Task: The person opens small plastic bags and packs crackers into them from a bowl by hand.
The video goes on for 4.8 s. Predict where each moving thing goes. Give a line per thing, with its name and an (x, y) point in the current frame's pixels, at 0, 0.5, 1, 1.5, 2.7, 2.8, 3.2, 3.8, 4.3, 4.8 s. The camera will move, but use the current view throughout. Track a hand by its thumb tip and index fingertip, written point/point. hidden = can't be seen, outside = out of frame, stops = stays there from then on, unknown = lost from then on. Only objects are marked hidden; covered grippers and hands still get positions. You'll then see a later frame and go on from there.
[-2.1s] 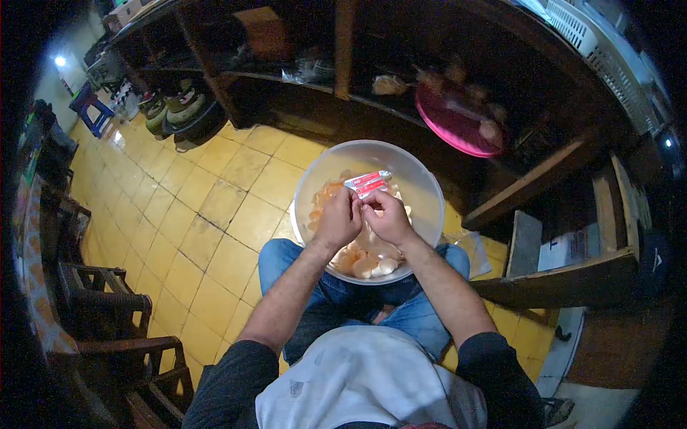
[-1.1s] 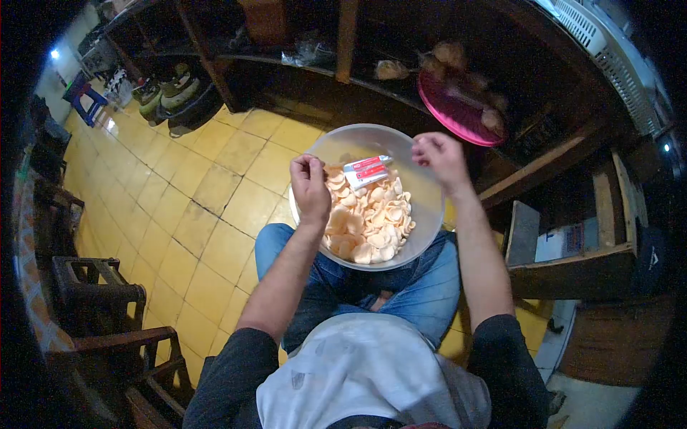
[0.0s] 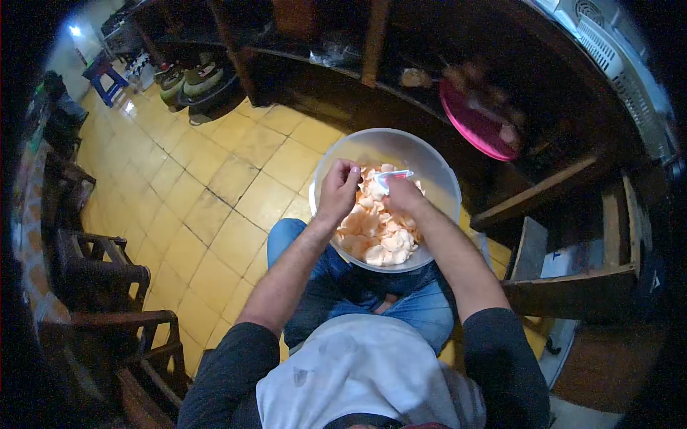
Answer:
red and white packet of plastic bags: (389, 177) (385, 172) (360, 176) (375, 179) (388, 171) stops
small clear plastic bag: hidden hidden hidden hidden (398, 197) (389, 190) (382, 184) (397, 185) (393, 180) (392, 185)
left hand: (357, 168)/(358, 171) (348, 158)/(366, 164) (342, 163)/(358, 160) (378, 191)/(377, 170) (380, 181)/(380, 164) (366, 173)/(368, 160) (346, 164)/(348, 147) (397, 199)/(384, 194) (379, 188)/(380, 179) (390, 196)/(398, 179)
right hand: (387, 194)/(389, 180) (396, 187)/(394, 169) (373, 204)/(366, 189) (381, 188)/(386, 188) (409, 175)/(407, 171) (401, 182)/(397, 171) (410, 181)/(406, 177) (394, 191)/(411, 195) (404, 177)/(403, 172) (413, 193)/(401, 182)

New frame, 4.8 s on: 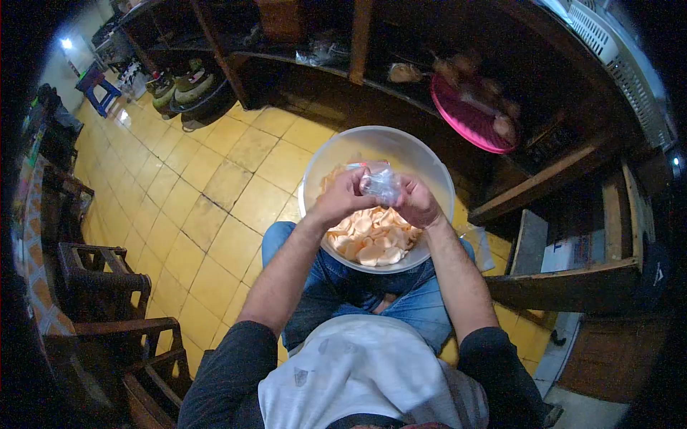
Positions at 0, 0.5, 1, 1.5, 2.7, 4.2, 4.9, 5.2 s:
small clear plastic bag: (380, 186) (373, 185) (374, 184) (363, 187) (366, 184) (340, 164) (347, 184) (356, 187)
left hand: (378, 197)/(387, 179) (366, 181)/(366, 178) (365, 173)/(365, 171) (368, 180)/(372, 177) (373, 183)/(372, 171) (324, 157)/(334, 149) (345, 175)/(348, 167) (362, 186)/(368, 175)
right hand: (402, 193)/(389, 182) (387, 189)/(384, 189) (391, 186)/(390, 180) (373, 210)/(367, 205) (374, 198)/(373, 187) (384, 200)/(392, 194) (369, 204)/(368, 204) (367, 194)/(362, 182)

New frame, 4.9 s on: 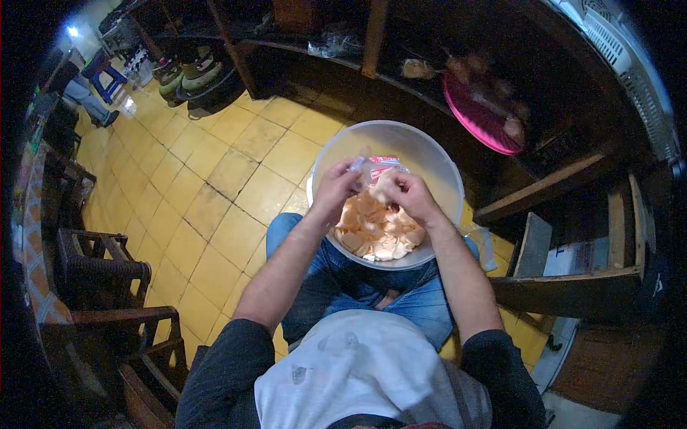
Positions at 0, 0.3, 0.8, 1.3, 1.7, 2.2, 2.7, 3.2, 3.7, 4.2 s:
small clear plastic bag: (357, 177) (367, 180) (366, 181) (374, 193) (367, 186) (355, 174) (355, 179) (371, 190) stops
handful of pale orange crackers: hidden hidden hidden hidden hidden hidden (374, 205) (380, 183) (371, 181) (375, 186)
left hand: (356, 168)/(359, 160) (374, 180)/(379, 169) (370, 178)/(372, 168) (383, 196)/(388, 187) (371, 189)/(372, 178) (349, 171)/(351, 161) (351, 165)/(359, 159) (373, 188)/(374, 170) (370, 183)/(369, 165) (375, 183)/(375, 172)
right hand: (379, 198)/(378, 198) (378, 188)/(373, 176) (380, 189)/(377, 176) (383, 191)/(389, 186) (382, 191)/(390, 190) (409, 251)/(397, 242) (383, 210)/(385, 204) (391, 185)/(386, 173) (398, 175)/(392, 170) (383, 187)/(387, 177)

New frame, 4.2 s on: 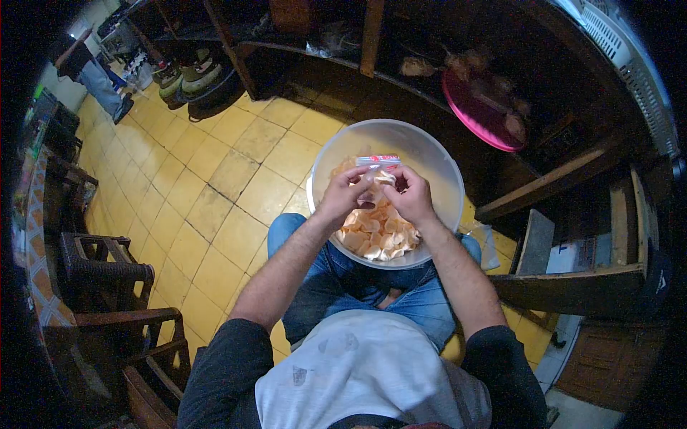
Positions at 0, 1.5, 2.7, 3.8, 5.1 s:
small clear plastic bag: (371, 189) (370, 194) (350, 171) (369, 192) (390, 190)
left hand: (374, 182)/(374, 170) (370, 179)/(374, 177) (337, 160)/(335, 161) (374, 179)/(375, 178) (388, 207)/(383, 182)
right hand: (382, 186)/(386, 176) (378, 195)/(373, 185) (378, 233)/(378, 225) (379, 186)/(380, 180) (402, 170)/(412, 170)

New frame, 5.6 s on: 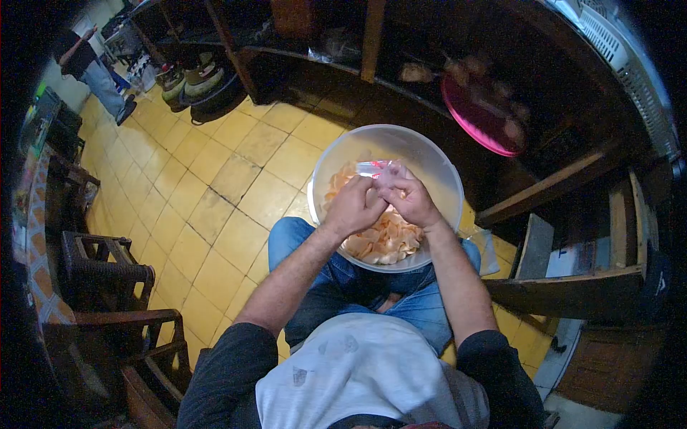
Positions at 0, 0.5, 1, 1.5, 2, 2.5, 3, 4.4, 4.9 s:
small clear plastic bag: (384, 190) (388, 192) (383, 193) (385, 194) (389, 200) (394, 207) (398, 214) hidden (388, 214)
left hand: (384, 198)/(373, 182) (385, 212)/(381, 195) (387, 213)/(385, 200) (382, 222)/(387, 210) (392, 219)/(391, 210) (390, 225)/(395, 211) (397, 212)/(401, 215) (366, 211)/(368, 208) (385, 203)/(379, 201)
right hand: (382, 194)/(378, 180) (397, 168)/(394, 174) (402, 172)/(398, 167) (420, 157)/(424, 143) (377, 221)/(357, 200) (398, 223)/(402, 232) (405, 202)/(406, 210) (384, 214)/(379, 204) (389, 198)/(390, 197)

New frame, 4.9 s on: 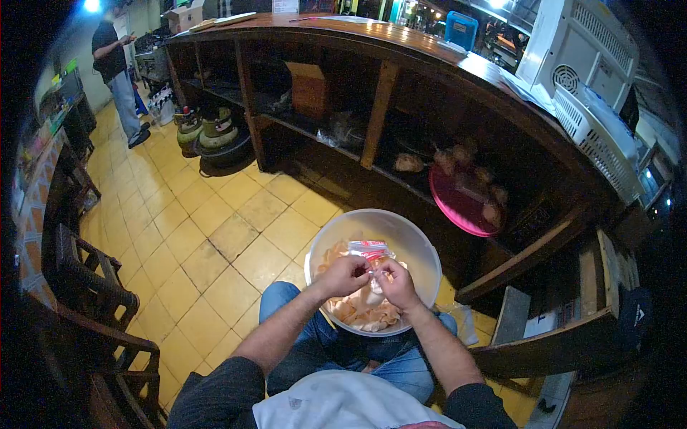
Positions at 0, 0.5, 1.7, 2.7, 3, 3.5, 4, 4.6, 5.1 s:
small clear plastic bag: (374, 285) (380, 287) (375, 286) hidden hidden hidden (461, 181) hidden hidden
left hand: (372, 276)/(366, 274) (378, 273)/(375, 268) (380, 273)/(374, 269) (368, 265)/(365, 264) (364, 266)/(362, 263) (364, 264)/(364, 262) (328, 251)/(329, 253) (327, 250)/(332, 262) (337, 254)/(336, 267)
right hand: (376, 272)/(376, 272) (381, 264)/(380, 264) (384, 269)/(383, 268) (372, 275)/(371, 269) (372, 276)/(370, 274) (371, 277)/(370, 276) (483, 198)/(469, 195) (353, 259)/(356, 255) (365, 258)/(368, 251)

